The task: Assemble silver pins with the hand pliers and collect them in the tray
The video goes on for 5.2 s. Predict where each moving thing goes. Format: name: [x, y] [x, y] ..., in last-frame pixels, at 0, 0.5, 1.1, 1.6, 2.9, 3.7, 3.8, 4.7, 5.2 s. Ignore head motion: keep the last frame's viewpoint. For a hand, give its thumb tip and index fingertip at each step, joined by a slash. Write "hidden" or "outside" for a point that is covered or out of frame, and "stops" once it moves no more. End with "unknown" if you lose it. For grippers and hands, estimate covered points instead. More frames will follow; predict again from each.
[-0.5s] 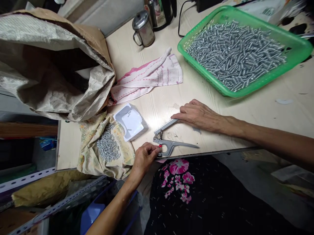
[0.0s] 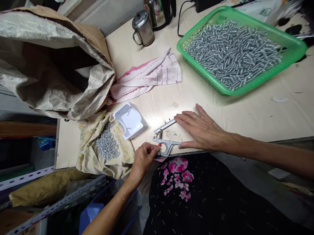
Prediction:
silver hand pliers: [167, 140] [167, 140] [175, 139] [179, 131] [124, 111] [167, 136] [170, 137] [172, 141] [168, 140]
left hand: [158, 148]/[158, 151] [158, 147]/[158, 151] [176, 145]/[178, 126] [180, 135]/[176, 129] [137, 123]/[141, 123] [110, 128]/[112, 130] [112, 128]/[114, 128] [108, 130]/[112, 130] [164, 148]/[163, 150]
right hand: [178, 145]/[173, 118] [180, 144]/[172, 123] [181, 146]/[174, 123] [184, 131]/[183, 128] [143, 120]/[138, 98] [173, 106]/[170, 106] [179, 114]/[176, 114] [179, 119]/[177, 118] [177, 115]/[175, 115]

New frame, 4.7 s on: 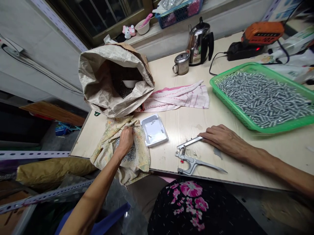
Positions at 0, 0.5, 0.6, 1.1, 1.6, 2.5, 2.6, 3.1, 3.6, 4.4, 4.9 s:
silver hand pliers: [191, 159] [189, 156] [189, 156] [190, 156] [192, 156] [203, 159] [204, 158] [204, 157] [181, 134] [161, 129] [190, 158]
left hand: [132, 131]/[135, 133] [185, 163]/[182, 165] [185, 163]/[181, 165] [183, 165]/[179, 168] [186, 164]/[179, 169] [205, 168]/[206, 147] [206, 165]/[206, 146] [208, 162]/[201, 156] [181, 139]/[179, 141] [134, 125]/[135, 125] [132, 138]/[130, 140]
right hand: [203, 139]/[199, 138] [204, 135]/[199, 135] [205, 134]/[200, 136] [206, 134]/[201, 135] [205, 167]/[206, 135] [209, 169]/[207, 149] [211, 167]/[207, 150] [211, 160]/[209, 162] [192, 142]/[188, 137] [181, 115]/[176, 112] [206, 141]/[199, 138]

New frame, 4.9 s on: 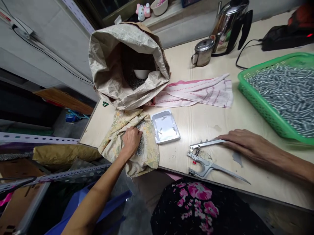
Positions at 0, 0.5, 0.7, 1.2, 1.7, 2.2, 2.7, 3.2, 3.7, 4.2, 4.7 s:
silver hand pliers: [204, 160] [203, 159] [204, 157] stops
left hand: [141, 132]/[139, 134] [142, 134]/[141, 135] [170, 151]/[164, 152] [200, 165]/[191, 165] [198, 163]/[190, 164] [200, 162]/[191, 164] [198, 164]/[193, 165] [195, 164]/[189, 168] [195, 166]/[189, 170] [194, 164]/[188, 167] [194, 163]/[188, 167]
right hand: [225, 145]/[216, 140] [221, 141]/[213, 136] [218, 153]/[214, 145] [221, 161]/[217, 165] [219, 157]/[217, 164] [218, 159]/[215, 164] [220, 163]/[216, 167] [216, 163]/[216, 166] [216, 131]/[212, 134] [214, 159]/[215, 137] [218, 165]/[217, 144]

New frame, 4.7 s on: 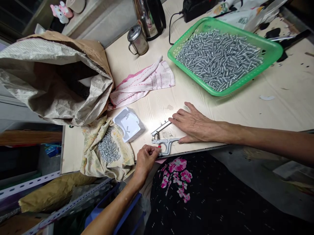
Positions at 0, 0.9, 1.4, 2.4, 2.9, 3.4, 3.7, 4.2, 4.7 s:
silver hand pliers: [164, 138] [174, 134] [173, 132] [118, 119] [142, 128] [164, 137] [160, 135] [156, 136] [159, 135]
left hand: [159, 148]/[158, 152] [177, 138]/[173, 132] [176, 136]/[171, 135] [126, 131]/[131, 132] [97, 139]/[100, 136] [110, 140]/[113, 141] [109, 137]/[111, 137] [107, 143]/[111, 145] [150, 142]/[153, 144]
right hand: [178, 141]/[172, 123] [178, 134]/[179, 133] [177, 134]/[179, 134] [135, 114]/[144, 116] unknown

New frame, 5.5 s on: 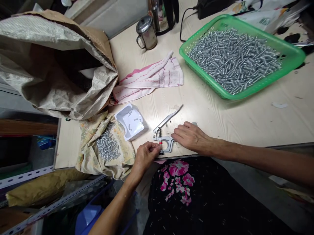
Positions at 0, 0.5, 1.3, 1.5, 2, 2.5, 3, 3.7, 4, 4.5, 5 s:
silver hand pliers: [166, 135] [167, 136] [167, 137] [167, 137] [177, 133] [177, 132] [163, 130] [129, 118] [155, 128] [168, 143] [169, 141]
left hand: [162, 146]/[160, 149] [161, 146]/[160, 150] [160, 147]/[159, 152] [164, 145]/[161, 140] [178, 139]/[176, 127] [179, 136]/[175, 131] [187, 152]/[190, 143] [137, 114]/[147, 121] [151, 156]/[154, 165] [111, 141]/[114, 142] [132, 145]/[135, 145]
right hand: [178, 135]/[177, 138] [175, 146]/[169, 125] [179, 139]/[175, 123] [179, 137]/[176, 126] [181, 136]/[180, 128] [179, 134]/[180, 130] [184, 131]/[182, 118] [150, 101]/[147, 100] [166, 105]/[163, 104] [175, 121]/[171, 123] [174, 123]/[169, 121]

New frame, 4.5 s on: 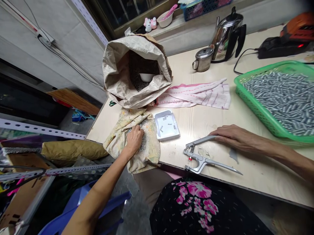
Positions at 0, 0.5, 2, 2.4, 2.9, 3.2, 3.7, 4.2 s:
silver hand pliers: [199, 156] [201, 154] [199, 151] [199, 152] [198, 151] [199, 152] [199, 152] [207, 152]
small silver pin: hidden [168, 144] [191, 160] [190, 161] [190, 161] [189, 161] [190, 161] hidden
left hand: [143, 133]/[143, 135] [166, 143]/[166, 144] [194, 159]/[188, 163] [193, 160]/[188, 164] [192, 161]/[187, 164] [192, 161]/[187, 164] [192, 161]/[188, 163] [209, 163]/[209, 146]
right hand: [216, 138]/[208, 138] [213, 138]/[206, 135] [213, 156]/[213, 161] [213, 156]/[213, 161] [213, 158]/[210, 162] [209, 161]/[207, 157] [210, 160]/[209, 138] [212, 160]/[210, 140]

